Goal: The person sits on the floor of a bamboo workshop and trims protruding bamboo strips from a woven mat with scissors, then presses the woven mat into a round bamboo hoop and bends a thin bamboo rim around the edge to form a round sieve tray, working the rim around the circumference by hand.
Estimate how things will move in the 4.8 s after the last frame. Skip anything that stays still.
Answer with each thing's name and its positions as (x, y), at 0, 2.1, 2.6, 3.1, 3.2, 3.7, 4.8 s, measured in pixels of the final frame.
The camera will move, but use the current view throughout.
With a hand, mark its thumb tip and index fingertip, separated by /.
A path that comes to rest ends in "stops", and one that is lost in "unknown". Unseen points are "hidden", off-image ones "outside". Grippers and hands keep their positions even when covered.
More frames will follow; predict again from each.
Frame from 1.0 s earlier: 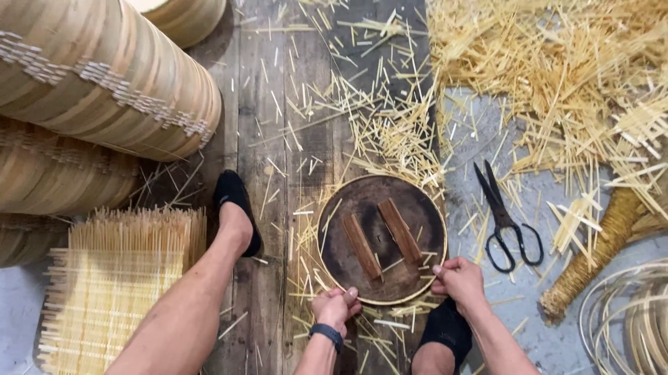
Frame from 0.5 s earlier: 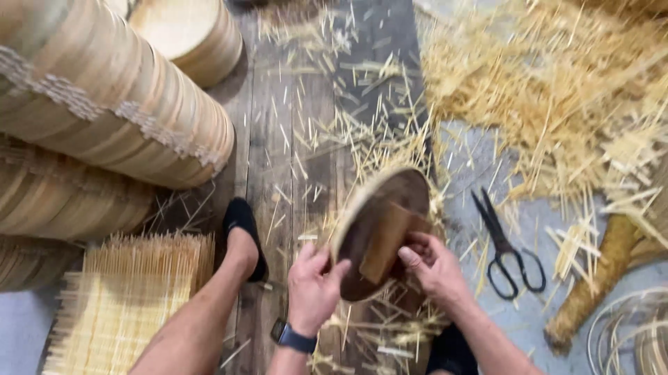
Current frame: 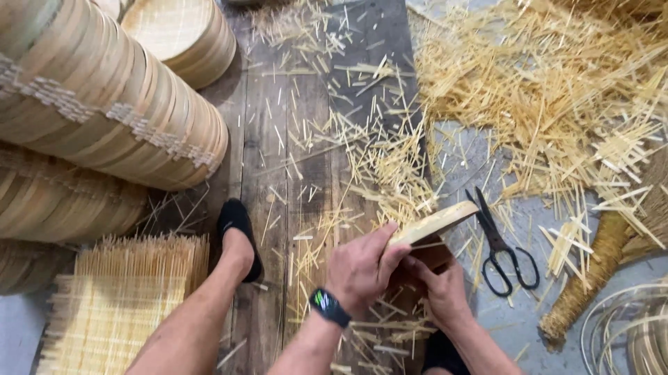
dark round wooden mold with two handles: (426, 255) (380, 251) (377, 242) hidden hidden hidden hidden
round woven bamboo tray: (431, 225) (303, 12) hidden hidden hidden hidden hidden
woven bamboo mat: (117, 327) hidden (267, 209) (385, 249) (380, 250) (388, 255) (389, 237)
right hand: (412, 259)/(414, 242) (435, 297)/(431, 303) (474, 270)/(460, 273) (455, 264)/(455, 257) (456, 264)/(455, 259) (457, 265)/(455, 260) outside

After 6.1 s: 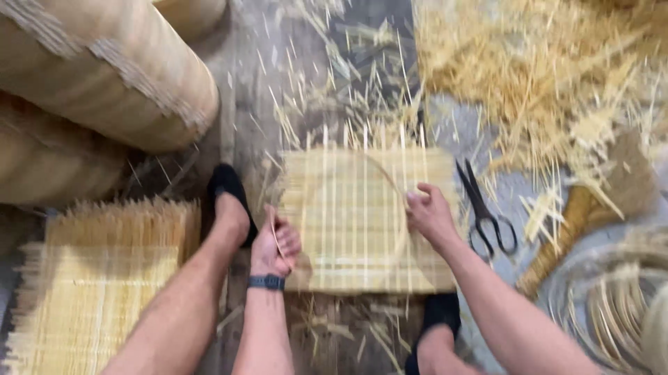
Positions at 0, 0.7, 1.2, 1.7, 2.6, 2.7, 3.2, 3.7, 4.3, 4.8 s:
woven bamboo mat: (367, 219) (367, 219) (367, 219) (367, 219) (367, 219) (367, 219) (362, 205) (363, 214) (360, 223) (355, 222)
thin bamboo hoop: (342, 214) (358, 196) (362, 202) (360, 220) (362, 226) (361, 218) (363, 216) (359, 232) (360, 237) (355, 234)
left hand: (265, 209)/(281, 223) (270, 201)/(286, 209) (284, 212)/(287, 204) (299, 223)/(293, 221) (299, 225)/(294, 224) (298, 223)/(293, 222) (348, 168)/(342, 154) (349, 165)/(347, 163) (352, 165)/(353, 160) (354, 157)/(349, 168)
right hand: (408, 198)/(418, 185) (442, 180)/(432, 165) (431, 200)/(431, 189) (421, 218)/(427, 210) (422, 222)/(425, 218) (424, 221)/(426, 218) (342, 283)/(350, 228) (337, 286)/(339, 244) (324, 289)/(327, 250) (365, 164)/(365, 167)

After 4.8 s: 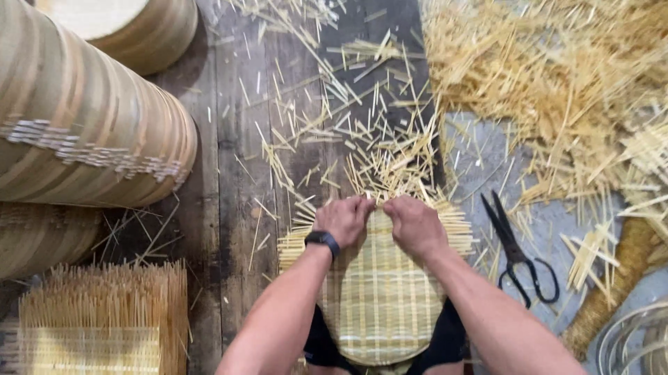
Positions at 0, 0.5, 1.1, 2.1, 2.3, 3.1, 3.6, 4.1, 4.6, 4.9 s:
dark round wooden mold with two handles: hidden hidden hidden hidden hidden (405, 295) (409, 287) (401, 278) (396, 277) (396, 283)
woven bamboo mat: (380, 281) (378, 281) (381, 301) (375, 250) (380, 279) (401, 289) (406, 286) (397, 277) (391, 278) (392, 283)
thin bamboo hoop: (380, 283) (377, 281) (380, 302) (375, 251) (380, 279) hidden hidden hidden (393, 277) (394, 283)
black scissors: (516, 255) (516, 255) (516, 255) (516, 255) (516, 255) (516, 255) (512, 254) (512, 281) (497, 255) (487, 252)
left hand: (373, 199)/(368, 207) (369, 199)/(358, 210) (320, 232)/(318, 239) (298, 246)/(296, 244) (309, 254)/(312, 255) (395, 299)/(367, 238) (408, 344)/(428, 263) (416, 307)/(396, 248) (429, 297)/(400, 245) (426, 302)/(405, 245)
right hand: (387, 206)/(388, 207) (417, 215)/(412, 232) (338, 224)/(349, 234) (489, 286)/(488, 271) (441, 274)/(446, 270) (500, 272)/(498, 262) (512, 294)/(524, 279) (498, 298)/(517, 295) (494, 264)/(508, 256) (486, 258)/(499, 252)

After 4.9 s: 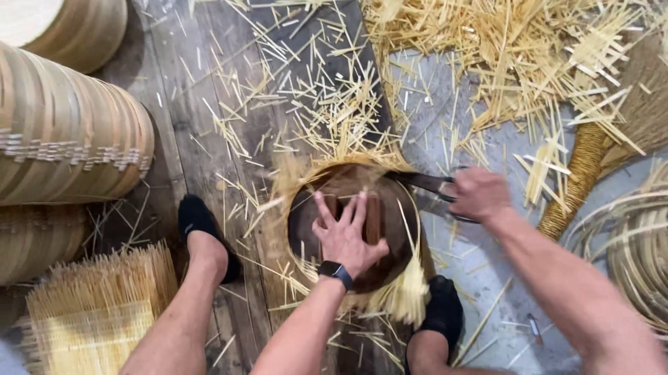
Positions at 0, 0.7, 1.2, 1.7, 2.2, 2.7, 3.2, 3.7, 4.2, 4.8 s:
dark round wooden mold with two handles: (352, 228) (355, 236) (359, 241) (362, 238) (362, 234) (354, 240) (353, 244) (350, 242) (352, 241) (352, 234)
woven bamboo mat: (351, 229) (354, 239) (357, 242) (360, 239) (360, 235) (352, 240) (350, 243) (348, 240) (352, 239) (352, 233)
thin bamboo hoop: (353, 229) (355, 237) (359, 242) (362, 239) (362, 235) (355, 241) (353, 245) (350, 243) (352, 242) (352, 235)
black scissors: (440, 186) (419, 198) (412, 187) (429, 200) (422, 186) (423, 196) (415, 193) (421, 190) (440, 191) (429, 190)
left hand: (383, 243)/(358, 190) (370, 271)/(381, 215) (397, 248)/(347, 202) (399, 252)/(366, 196) (378, 220)/(369, 199) (394, 243)/(375, 219) (383, 238)/(331, 201) (384, 253)/(336, 202) (377, 270)/(356, 207) (371, 271)/(377, 224)
right hand: (453, 196)/(465, 187) (426, 195)/(442, 175) (431, 192)/(442, 180) (438, 217)/(461, 198) (439, 197)/(453, 183) (441, 196)/(454, 190) (452, 176)/(456, 187) (448, 185)/(452, 190) (456, 197)/(464, 194) (447, 194)/(461, 197)

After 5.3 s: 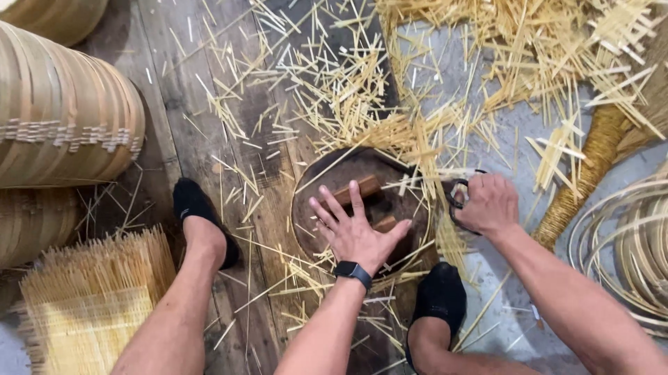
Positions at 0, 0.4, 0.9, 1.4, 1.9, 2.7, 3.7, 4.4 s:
dark round wooden mold with two handles: (361, 214) (361, 215) (358, 217) (362, 224) (361, 222) (362, 220) (372, 224) (368, 226)
thin bamboo hoop: (361, 215) (361, 216) (358, 218) (362, 225) (361, 223) (362, 221) (372, 225) (368, 227)
black scissors: (444, 189) (425, 168) (417, 158) (553, 173) (515, 174) (443, 176) (486, 175) (486, 175)
left hand: (406, 230)/(351, 181) (404, 230)/(352, 180) (393, 251)/(372, 187) (384, 280)/(384, 198) (398, 243)/(352, 192) (403, 224)/(344, 182) (387, 150)/(374, 153) (322, 166)/(317, 168)
right hand: (459, 198)/(475, 188) (439, 179)/(463, 167) (445, 172)/(452, 163) (565, 191)/(591, 196) (549, 177)/(562, 182) (453, 181)/(472, 178) (429, 209)/(447, 192) (424, 217)/(436, 210)

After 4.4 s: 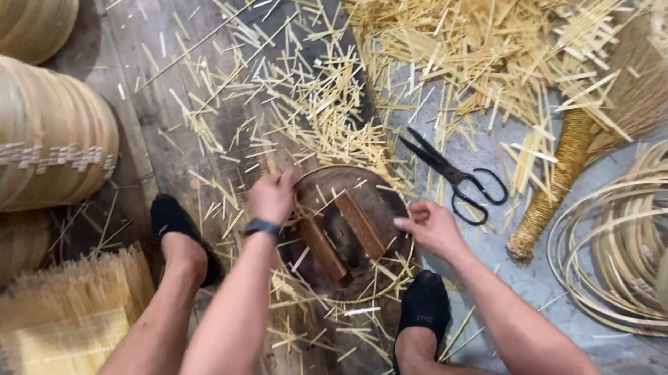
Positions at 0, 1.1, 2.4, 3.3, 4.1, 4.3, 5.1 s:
dark round wooden mold with two handles: (347, 232) (350, 225) (361, 230) (423, 261) (355, 207) (348, 225) (335, 216)
woven bamboo mat: hidden hidden (313, 278) (279, 217) outside stops
thin bamboo hoop: (347, 233) (337, 240) (317, 277) (279, 217) outside stops
woven bamboo mat: (65, 347) (65, 347) (65, 347) (65, 347) (65, 347) outside outside
left hand: (298, 176)/(293, 178) (291, 247)/(291, 254) (332, 246)/(303, 204) (282, 255)/(285, 247) (200, 243)/(197, 234) (194, 245)/(192, 238) (228, 274)/(232, 250)
right hand: (400, 220)/(412, 213) (411, 218)/(415, 217) (345, 233)/(351, 205) (465, 265)/(451, 240) (403, 216)/(386, 210) (416, 231)/(389, 225) (433, 214)/(406, 216)

